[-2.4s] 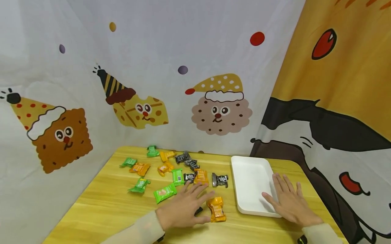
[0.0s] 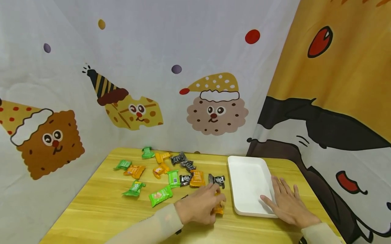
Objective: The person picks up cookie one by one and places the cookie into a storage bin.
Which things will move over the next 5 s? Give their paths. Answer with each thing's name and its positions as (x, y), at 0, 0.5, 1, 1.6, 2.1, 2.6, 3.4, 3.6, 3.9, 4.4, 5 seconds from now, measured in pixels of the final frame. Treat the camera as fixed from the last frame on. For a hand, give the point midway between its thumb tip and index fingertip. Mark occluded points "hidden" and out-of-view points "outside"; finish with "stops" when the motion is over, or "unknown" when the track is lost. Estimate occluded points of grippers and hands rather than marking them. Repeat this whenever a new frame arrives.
orange cookie packet: (219, 205) (227, 194) (241, 186) (251, 182) (261, 186) (260, 185) stops
left hand: (220, 210) (230, 195) (244, 187) (255, 184) (265, 186) (260, 183) (225, 180) (217, 184) (201, 193) (193, 208) (193, 213)

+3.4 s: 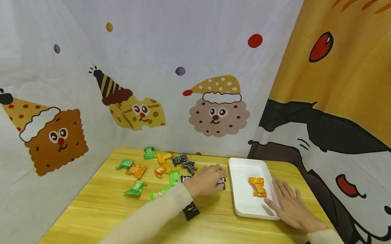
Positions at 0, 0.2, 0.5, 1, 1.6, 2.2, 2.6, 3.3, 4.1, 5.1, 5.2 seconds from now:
black packet with cookie picture: (191, 211) (191, 211) (191, 211) (191, 211) (191, 209) (191, 210) (192, 209) (192, 208) (205, 204) (242, 197) (246, 196)
left hand: (226, 181) (218, 184) (202, 193) (194, 207) (194, 212) (194, 212) (194, 211) (194, 210) (208, 207) (245, 199) (249, 198)

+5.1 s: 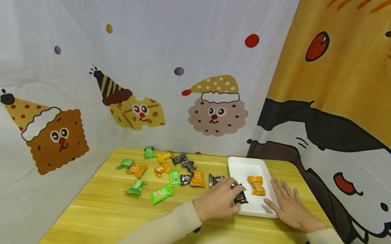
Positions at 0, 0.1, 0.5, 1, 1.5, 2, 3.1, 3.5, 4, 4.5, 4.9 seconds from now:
black packet with cookie picture: (239, 195) (244, 194) (253, 194) (256, 198) (264, 201) stops
left hand: (244, 197) (247, 196) (257, 197) (261, 200) (268, 201) (267, 200) (226, 182) (222, 183) (224, 185) stops

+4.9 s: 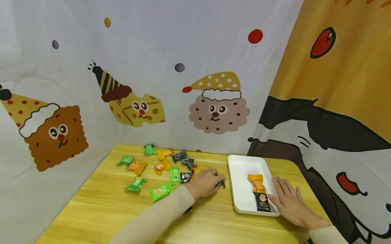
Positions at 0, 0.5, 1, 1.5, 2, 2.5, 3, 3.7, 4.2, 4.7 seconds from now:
gray-black cookie packet: (220, 182) (220, 183) (220, 182) (222, 180) (224, 172) (231, 169) (239, 168) (249, 170) (252, 170) (257, 171)
left hand: (224, 184) (223, 184) (223, 183) (225, 179) (227, 171) (233, 168) (241, 168) (251, 170) (255, 170) (260, 168)

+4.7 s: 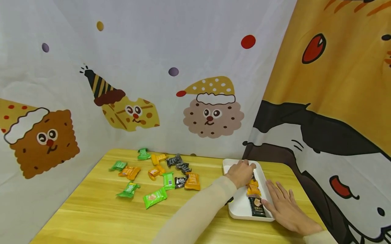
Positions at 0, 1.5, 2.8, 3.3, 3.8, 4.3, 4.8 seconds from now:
left hand: (255, 172) (208, 179) (187, 184) (186, 184) (185, 183) (183, 182) (181, 180)

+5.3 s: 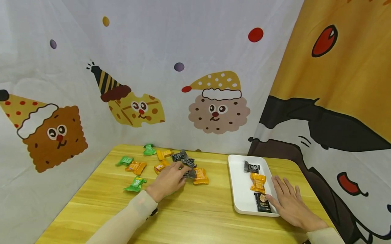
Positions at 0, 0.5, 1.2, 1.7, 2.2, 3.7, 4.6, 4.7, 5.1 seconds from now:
gray-black cookie packet: (190, 174) (195, 173) (205, 174) (216, 177) (229, 181) (254, 202) (259, 203) (259, 203) (251, 204)
left hand: (190, 175) (195, 175) (205, 175) (216, 178) (229, 182) (256, 200) (261, 205) (262, 204) (255, 198)

